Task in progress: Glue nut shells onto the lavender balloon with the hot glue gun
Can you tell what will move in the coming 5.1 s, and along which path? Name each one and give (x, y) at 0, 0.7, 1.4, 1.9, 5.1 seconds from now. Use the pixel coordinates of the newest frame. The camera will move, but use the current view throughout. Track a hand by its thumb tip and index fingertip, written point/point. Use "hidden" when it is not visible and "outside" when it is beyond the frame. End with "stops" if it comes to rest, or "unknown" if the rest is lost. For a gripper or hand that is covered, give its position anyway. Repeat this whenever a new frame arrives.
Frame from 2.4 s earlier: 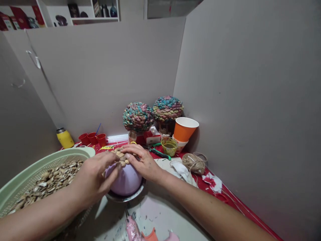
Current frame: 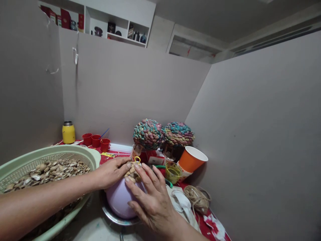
lavender balloon partly covered with nut shells: (124, 193) (126, 192) (128, 193) (127, 189) (126, 184)
pink hot glue gun: outside outside outside outside (160, 169)
left hand: (133, 164)/(137, 161) (133, 165)/(137, 161) (132, 173)/(135, 160) (130, 180)/(132, 159) outside/(140, 232)
right hand: (134, 198)/(127, 181) (138, 197)/(137, 174) (139, 195)/(146, 166) (144, 187)/(147, 165) (150, 169)/(148, 176)

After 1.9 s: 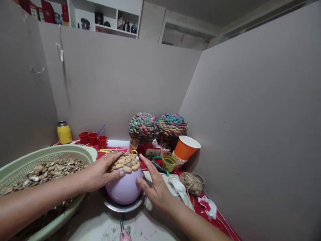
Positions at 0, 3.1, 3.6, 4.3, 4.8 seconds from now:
pink hot glue gun: (125, 236) (155, 159) (156, 166) (156, 177) (153, 181)
left hand: (125, 173)/(127, 153) (126, 233)/(137, 218) outside (71, 189)/(74, 197) (50, 164)/(50, 162)
right hand: (139, 178)/(141, 157) (145, 161)/(144, 167) unknown

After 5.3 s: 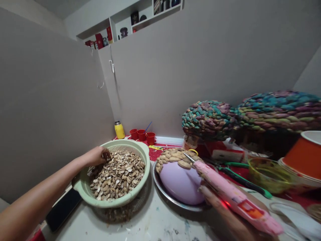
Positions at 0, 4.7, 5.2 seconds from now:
left hand: (111, 161)/(110, 159) (116, 158)/(117, 156) (121, 175)/(124, 174)

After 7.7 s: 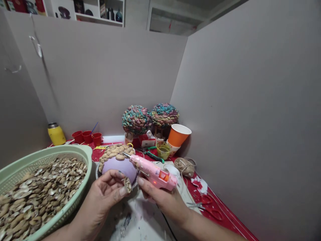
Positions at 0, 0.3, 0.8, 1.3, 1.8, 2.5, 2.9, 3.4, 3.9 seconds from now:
pink hot glue gun: (152, 173) (158, 186) (150, 191) (154, 189) (150, 192) (153, 191) (148, 197) (147, 195) (146, 198)
single nut shell: (127, 185) (134, 199) (134, 206) (133, 202) (132, 202) (133, 198) (132, 205) (132, 207) (131, 209)
left hand: (128, 189)/(123, 180) (134, 201)/(130, 188) (133, 210)/(129, 201) (130, 201)/(128, 198) (131, 204)/(127, 197) (131, 200)/(127, 192) (132, 204)/(134, 185) (132, 207)/(135, 190) (133, 209)/(133, 191)
right hand: (138, 179)/(148, 194) (142, 191)/(150, 206) (135, 198)/(138, 203) (137, 196)/(144, 210) (136, 199)/(139, 207) (136, 198)/(144, 215) (132, 207)/(142, 221) (134, 206)/(145, 221) (133, 210)/(139, 216)

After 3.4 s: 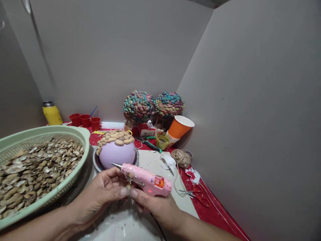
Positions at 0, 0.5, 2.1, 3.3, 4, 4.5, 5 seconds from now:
pink hot glue gun: (145, 179) (144, 183) (147, 193) hidden (158, 182) (151, 186) (151, 186)
single nut shell: (128, 190) (128, 192) hidden (127, 182) (124, 176) (116, 168) (114, 165)
left hand: (129, 190)/(133, 174) (130, 192)/(130, 175) (130, 187)/(128, 179) (127, 181)/(123, 176) (123, 176)/(118, 172) (116, 166)/(113, 163) (114, 164)/(108, 161)
right hand: (132, 190)/(140, 202) (131, 193)/(135, 198) (134, 199)/(138, 201) unknown

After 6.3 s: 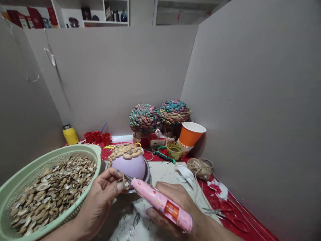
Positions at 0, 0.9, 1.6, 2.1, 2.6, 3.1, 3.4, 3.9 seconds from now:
pink hot glue gun: (160, 203) (160, 203) (159, 203) (160, 201) (166, 193) stops
left hand: (125, 183)/(121, 179) (122, 180)/(119, 175) (121, 179)/(117, 174) (120, 178)/(116, 173) (119, 178)/(115, 171) (120, 182)/(114, 174) stops
right hand: (148, 209)/(161, 214) (148, 208)/(161, 214) (147, 207)/(161, 215) (148, 207)/(160, 212) (151, 202)/(161, 209) (151, 204)/(144, 202) stops

